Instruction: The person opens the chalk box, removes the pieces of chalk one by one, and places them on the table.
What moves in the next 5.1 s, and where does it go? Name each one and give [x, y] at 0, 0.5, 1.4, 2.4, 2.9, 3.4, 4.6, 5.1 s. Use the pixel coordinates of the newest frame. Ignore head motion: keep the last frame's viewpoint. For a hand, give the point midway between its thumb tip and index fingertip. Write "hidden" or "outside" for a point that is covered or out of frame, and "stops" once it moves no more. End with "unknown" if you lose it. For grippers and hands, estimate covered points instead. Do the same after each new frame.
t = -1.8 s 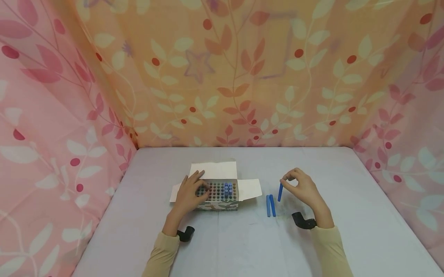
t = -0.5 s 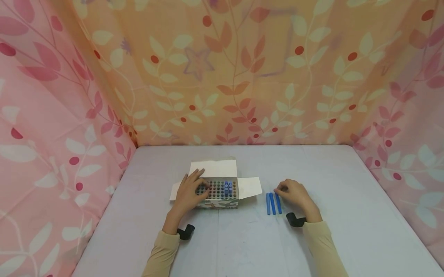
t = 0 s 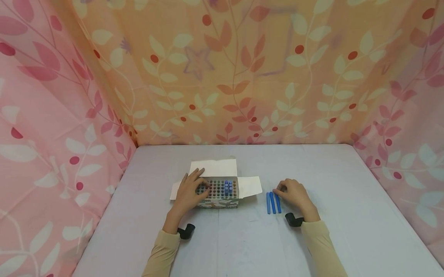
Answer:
right hand: [276, 193] [276, 192] [272, 176] [237, 177] [227, 181] [225, 183] [225, 181] [226, 176]

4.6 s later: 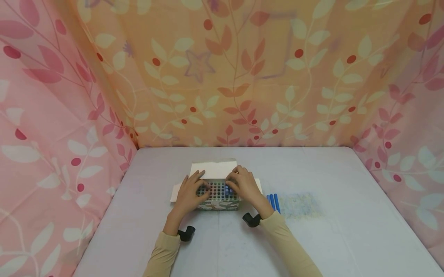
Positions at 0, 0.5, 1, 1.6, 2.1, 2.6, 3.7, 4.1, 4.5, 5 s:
violet chalk stick: [227, 185] [227, 184] [228, 182] [238, 179] [255, 182] [272, 185] [285, 202] [283, 204] stops
right hand: [225, 183] [226, 178] [229, 175] [239, 172] [257, 172] [274, 175] [284, 191] [282, 194] stops

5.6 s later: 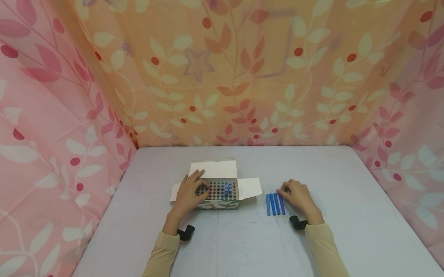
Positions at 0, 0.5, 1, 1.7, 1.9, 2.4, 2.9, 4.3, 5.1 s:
periwinkle chalk stick: hidden hidden hidden hidden hidden [227, 187] [227, 186] [275, 189] [288, 203]
right hand: [280, 194] [278, 185] [262, 177] [228, 186] [226, 187] [225, 188] [225, 183] [277, 180] [286, 191]

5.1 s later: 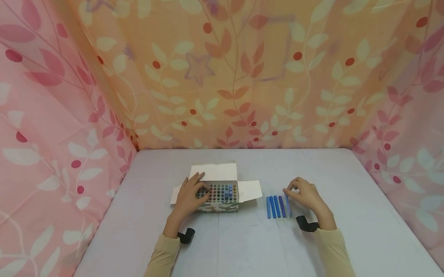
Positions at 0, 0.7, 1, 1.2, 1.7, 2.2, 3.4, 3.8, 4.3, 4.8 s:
right hand: [286, 194] [286, 197] [286, 197] [285, 198] [285, 195] [275, 184] [226, 193] [225, 194] [225, 193] [227, 187]

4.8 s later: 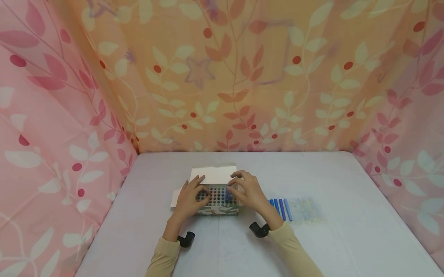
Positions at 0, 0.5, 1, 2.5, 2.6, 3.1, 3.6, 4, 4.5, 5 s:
light blue chalk stick: [228, 193] [232, 191] [250, 185] [295, 199] [295, 201] [294, 209] stops
right hand: [227, 189] [234, 183] [251, 178] [297, 189] [297, 191] [293, 198] [291, 199] [291, 201] [287, 188] [259, 178]

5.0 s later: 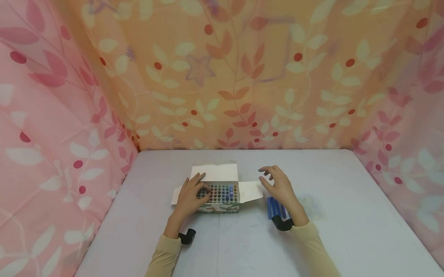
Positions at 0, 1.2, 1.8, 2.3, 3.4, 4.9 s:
dark blue chalk stick: hidden hidden [228, 194] [229, 191] [290, 190] [298, 208]
right hand: [259, 176] [224, 200] [226, 196] [231, 186] [292, 182] [295, 199]

